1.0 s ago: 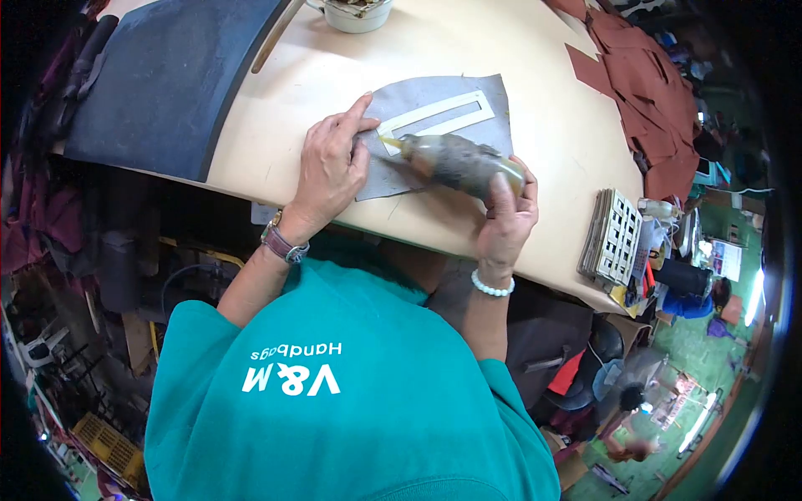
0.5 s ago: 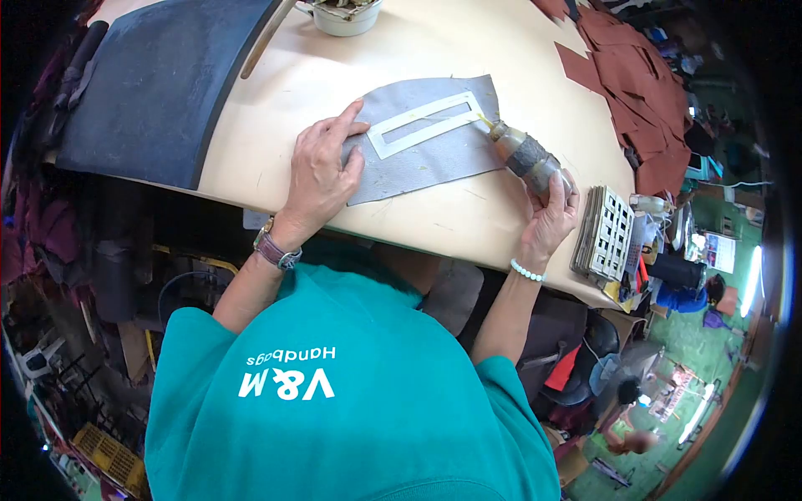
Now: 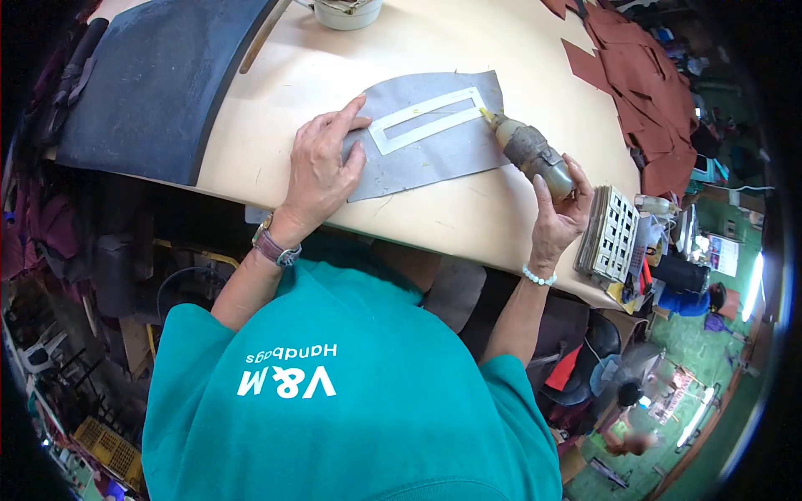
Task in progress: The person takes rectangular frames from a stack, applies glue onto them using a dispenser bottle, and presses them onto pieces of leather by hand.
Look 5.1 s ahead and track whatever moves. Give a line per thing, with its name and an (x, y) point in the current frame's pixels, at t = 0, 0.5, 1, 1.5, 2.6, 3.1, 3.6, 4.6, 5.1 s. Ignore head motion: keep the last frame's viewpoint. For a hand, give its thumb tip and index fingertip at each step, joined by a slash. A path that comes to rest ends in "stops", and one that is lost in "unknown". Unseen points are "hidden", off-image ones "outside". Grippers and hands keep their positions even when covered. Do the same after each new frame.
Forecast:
glue dispenser bottle with yellow nozzle: (531, 153) (529, 152) (461, 177) (554, 180) (454, 159) (446, 161) (403, 177) (415, 178) (553, 159)
right hand: (535, 178)/(570, 163) (534, 181)/(566, 165) (475, 209)/(506, 183) (567, 221)/(545, 187) (454, 188)/(480, 145) (455, 185)/(475, 141) (415, 204)/(433, 153) (419, 205)/(451, 157) (541, 157)/(580, 156)

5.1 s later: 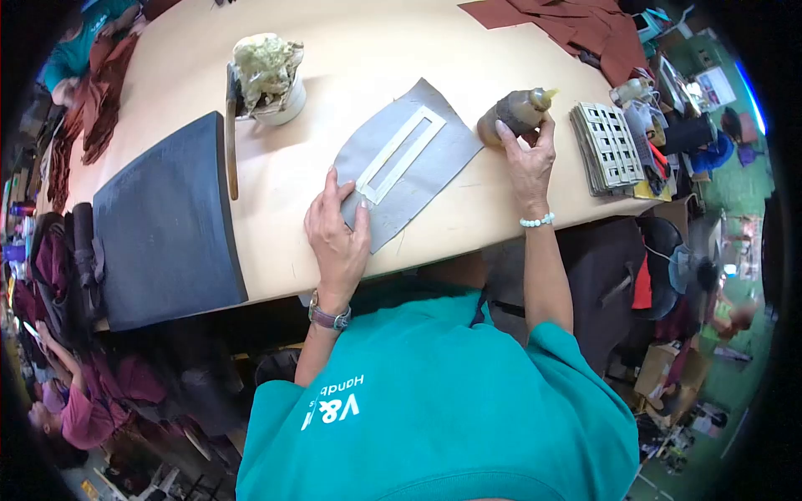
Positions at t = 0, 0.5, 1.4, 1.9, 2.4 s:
glue dispenser bottle with yellow nozzle: (514, 116) (483, 82) stops
left hand: (358, 207)/(329, 167) (361, 204)/(333, 164) (350, 203)/(328, 171) (238, 51)/(224, 41) (259, 70)/(222, 53)
right hand: (498, 125)/(530, 101) (401, 171)/(409, 136) (253, 113)/(242, 51) (278, 124)/(272, 71) (310, 110)/(316, 67)

